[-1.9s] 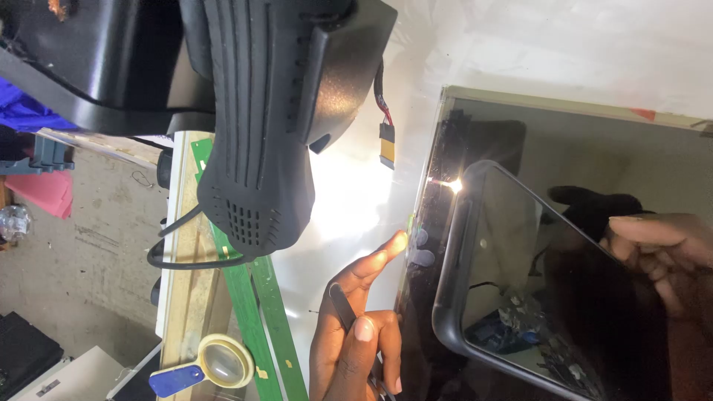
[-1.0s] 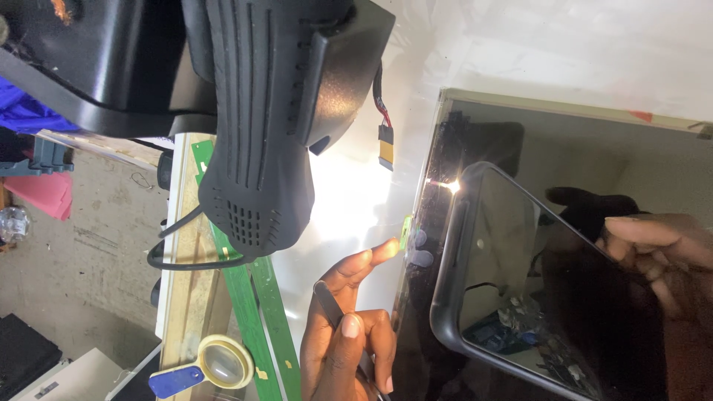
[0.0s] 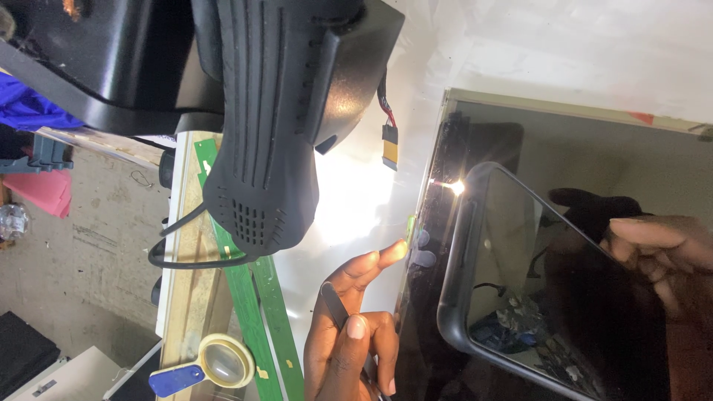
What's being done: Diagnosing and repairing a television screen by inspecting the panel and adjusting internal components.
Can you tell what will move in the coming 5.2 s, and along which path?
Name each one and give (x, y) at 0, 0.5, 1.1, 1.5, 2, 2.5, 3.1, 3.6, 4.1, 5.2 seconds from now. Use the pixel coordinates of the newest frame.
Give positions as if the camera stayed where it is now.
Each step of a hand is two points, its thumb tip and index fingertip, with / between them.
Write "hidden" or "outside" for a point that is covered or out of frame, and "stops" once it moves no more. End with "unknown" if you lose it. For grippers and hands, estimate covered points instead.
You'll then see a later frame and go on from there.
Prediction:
black smartphone: (548, 286) (548, 286) (546, 285) (546, 284) (548, 284) (585, 316) outside outside outside outside
black tweezers: (353, 339) (353, 339) (349, 338) (347, 338) (354, 344) (350, 359) outside outside hidden outside
left hand: (358, 316)/(380, 264) (359, 316)/(380, 265) (355, 317)/(376, 264) (358, 315)/(373, 265) (354, 317)/(374, 269) (348, 323)/(364, 325) (324, 391)/(328, 391) outside outside outside
right hand: (652, 279)/(623, 230) (653, 275)/(619, 223) (651, 276)/(620, 224) (656, 275)/(618, 220) (609, 354)/(616, 228) outside/(657, 257) unknown

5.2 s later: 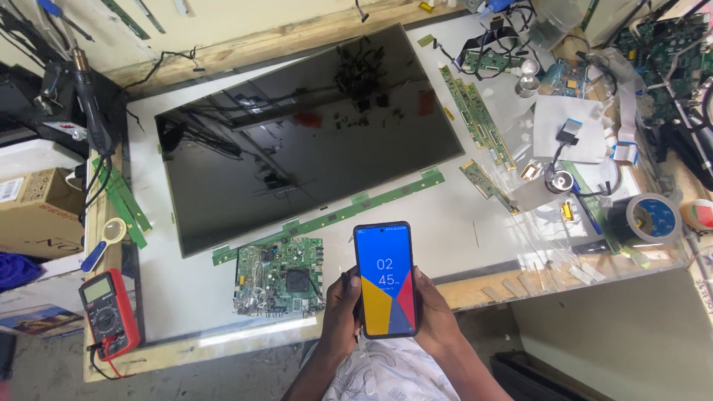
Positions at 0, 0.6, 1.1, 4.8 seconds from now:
black smartphone: (385, 280) (392, 280) (393, 283) (471, 261)
black tweezers: (356, 306) (355, 305) (360, 313) (281, 383)
left hand: (358, 281)/(374, 276) (360, 281)/(377, 281) (362, 284)/(381, 281) (293, 368)/(304, 381)
right hand: (418, 272)/(396, 264) (417, 274)/(399, 266) (427, 279)/(423, 245) unknown

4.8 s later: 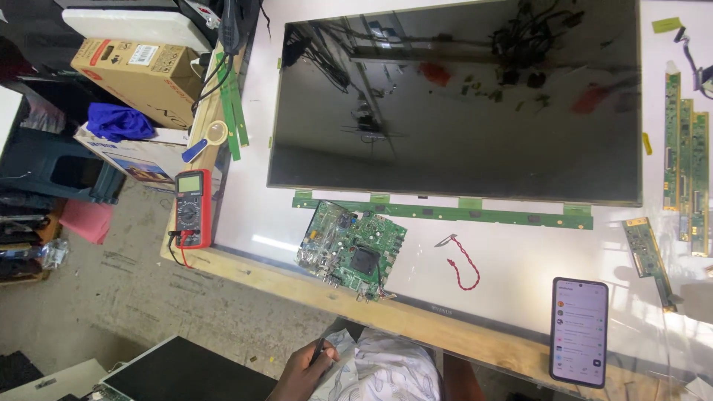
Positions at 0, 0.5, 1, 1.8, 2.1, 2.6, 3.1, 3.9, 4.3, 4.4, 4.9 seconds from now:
black tweezers: (316, 354) (320, 334) (464, 371) (663, 354) (654, 343) stops
TV LCD panel: (451, 106) (451, 106) (451, 106) (451, 106) (451, 106) (451, 106) (444, 122) (437, 126) (445, 116) (442, 113) (446, 102)
left hand: (332, 345)/(337, 360) (332, 326)/(348, 337) (475, 386)/(505, 377) (383, 324)/(395, 302) (371, 310)/(382, 292) (397, 278)/(405, 261) (387, 276)/(394, 261) (504, 212)/(518, 195) (508, 200)/(518, 210) (507, 198)/(519, 210) (559, 172)/(558, 183)

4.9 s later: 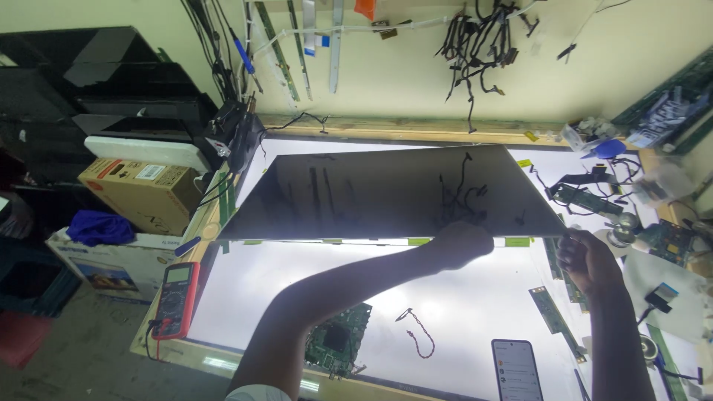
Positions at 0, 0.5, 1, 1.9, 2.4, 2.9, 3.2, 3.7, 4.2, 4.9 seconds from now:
TV LCD panel: (396, 195) (406, 168) (416, 166) (383, 153) (340, 203) (369, 220) (374, 214) (379, 205) (380, 200) (370, 188)
left hand: (477, 245)/(477, 252) (497, 161)/(503, 163) (496, 100)/(506, 101) outside (172, 198)/(176, 197) (260, 281)/(265, 278) (279, 272)/(281, 268) (289, 260)/(287, 258) (287, 254)/(294, 251) (294, 249)/(295, 250)
right hand: (568, 231)/(574, 239) (523, 216)/(510, 199) (397, 223)/(398, 219) (479, 114)/(487, 133) (378, 128)/(410, 117) (379, 170)/(398, 161) (383, 168)/(403, 154) (379, 158)/(396, 146) (379, 150)/(396, 142) (378, 257)/(378, 241)

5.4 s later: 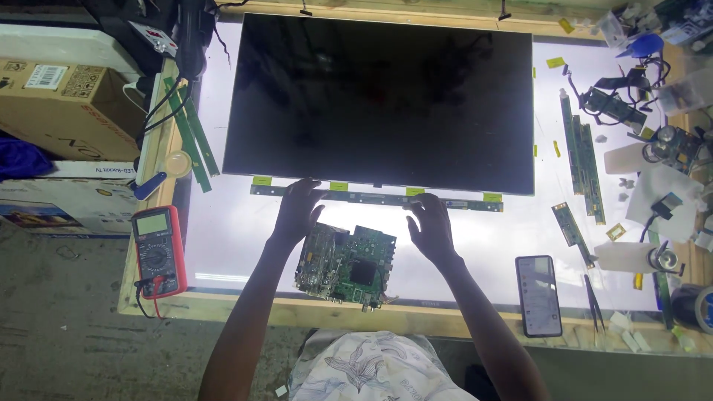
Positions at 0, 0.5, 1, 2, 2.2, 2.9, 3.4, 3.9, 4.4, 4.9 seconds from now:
green TV main board: (345, 265) (344, 265) (342, 258) (347, 261) (350, 258) (344, 250) stops
short cable with white connector: (387, 299) (387, 299) (384, 272) (376, 221) (375, 216) (368, 211) stops
left hand: (321, 202)/(326, 190) (321, 240)/(326, 234) (344, 268)/(350, 254) (380, 245)/(375, 241) (381, 238)/(377, 234) (360, 207)/(362, 201) stops
right hand: (411, 216)/(407, 209) (384, 298)/(393, 282) (397, 281)/(399, 281) (371, 231)/(375, 229) (372, 228)/(374, 224) (372, 221)/(372, 220) stops

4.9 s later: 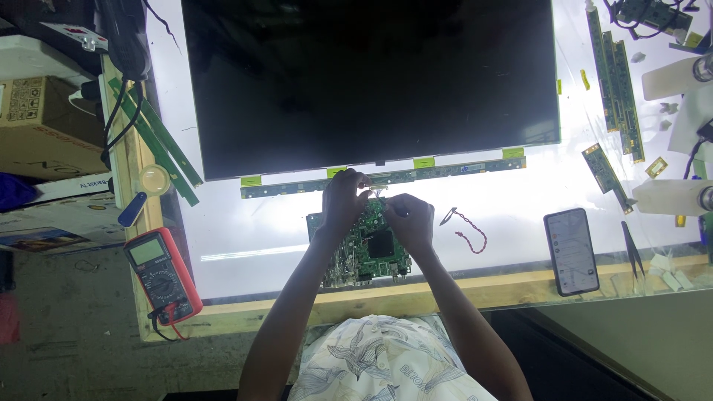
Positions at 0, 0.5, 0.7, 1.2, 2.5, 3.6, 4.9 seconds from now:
right hand: (387, 206)/(387, 203) (386, 208)/(386, 205) (386, 209)/(385, 207) (384, 206)/(383, 202) (384, 211)/(384, 206) (386, 207)/(385, 203) (390, 192)/(387, 185)

